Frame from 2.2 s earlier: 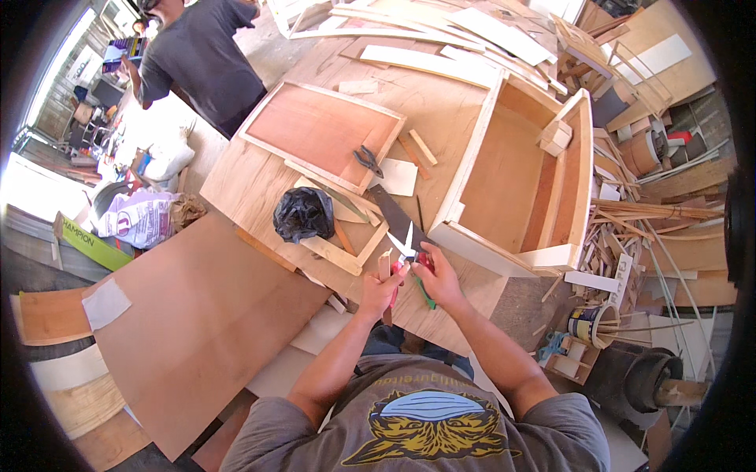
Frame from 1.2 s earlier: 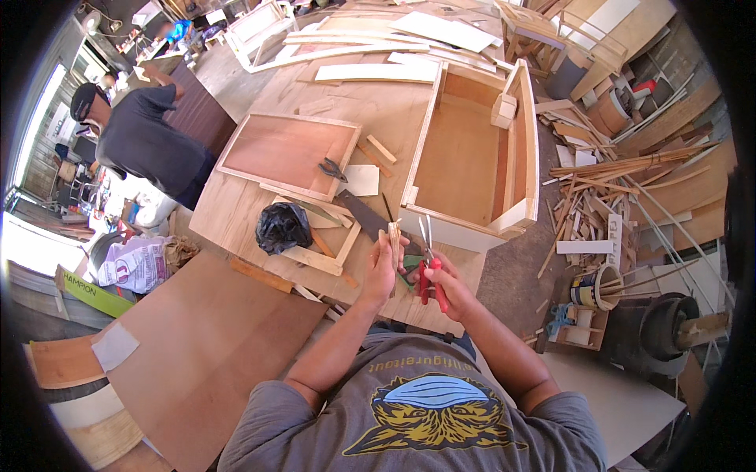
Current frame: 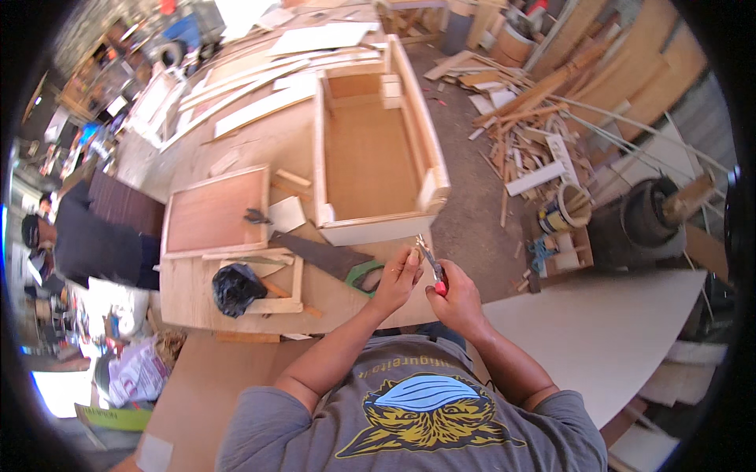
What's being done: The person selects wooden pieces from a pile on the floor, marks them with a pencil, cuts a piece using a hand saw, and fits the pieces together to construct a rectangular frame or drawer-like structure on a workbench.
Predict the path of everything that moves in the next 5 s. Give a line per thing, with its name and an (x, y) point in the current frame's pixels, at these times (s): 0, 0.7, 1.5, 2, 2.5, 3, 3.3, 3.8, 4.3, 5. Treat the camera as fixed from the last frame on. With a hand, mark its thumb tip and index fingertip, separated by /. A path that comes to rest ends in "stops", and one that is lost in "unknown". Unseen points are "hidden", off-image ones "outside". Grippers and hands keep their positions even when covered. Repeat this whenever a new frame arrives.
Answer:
red-handled shears: (433, 267) (526, 288) (516, 278) (540, 267) (537, 255) (502, 268) (496, 266) (477, 263) (451, 259) (503, 181)
short plywood strip: (415, 255) (514, 271) (508, 266) (489, 272) (477, 273) (490, 253) (487, 253) (456, 258) (433, 264) (481, 182)
left hand: (413, 254)/(423, 258) (516, 258)/(512, 272) (511, 250)/(506, 266) (504, 241)/(496, 273) (498, 244)/(488, 275) (494, 231)/(493, 258) (492, 235)/(489, 258) (459, 232)/(463, 256) (437, 260)/(430, 272) (485, 176)/(482, 192)
right hand: (433, 288)/(438, 266) (512, 297)/(526, 286) (504, 290)/(516, 282) (521, 271)/(526, 264) (522, 256)/(522, 259) (491, 276)/(504, 273) (486, 278)/(498, 277) (468, 273)/(478, 273) (447, 270)/(457, 259) (501, 195)/(503, 185)

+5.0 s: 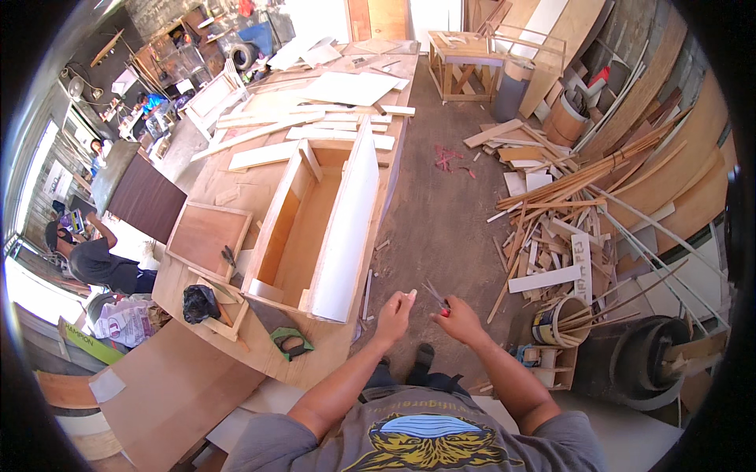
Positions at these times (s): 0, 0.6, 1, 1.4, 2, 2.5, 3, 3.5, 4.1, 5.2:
red-handled shears: (441, 302) (443, 219) (431, 169) (407, 143) (371, 151) (356, 155) (355, 145) stops
short plywood strip: (409, 299) (423, 247) (414, 188) (393, 170) (350, 143) (327, 157) (327, 165) stops
left hand: (414, 294)/(408, 308) (444, 222)/(443, 227) (430, 166)/(430, 176) (374, 146)/(387, 160) (316, 128)/(324, 132) (292, 146)/(302, 150) (301, 161)/(315, 163) (301, 166)/(312, 165) stops
right hand: (432, 316)/(446, 304) (439, 233)/(447, 215) (428, 185)/(429, 169) (403, 155)/(408, 148) (370, 159)/(373, 148) (354, 166)/(350, 159) (326, 152)/(339, 159) (321, 148)/(331, 149) (317, 147)/(327, 148) (322, 152)/(311, 146)

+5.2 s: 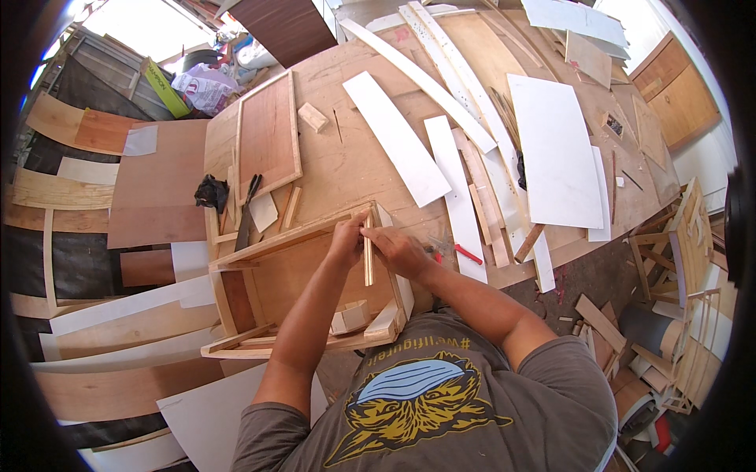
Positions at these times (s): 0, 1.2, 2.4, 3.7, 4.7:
right hand: (371, 247)/(366, 231) (375, 244)/(368, 229) (422, 184)/(442, 164) (419, 193)/(441, 169) (431, 153)/(442, 164)

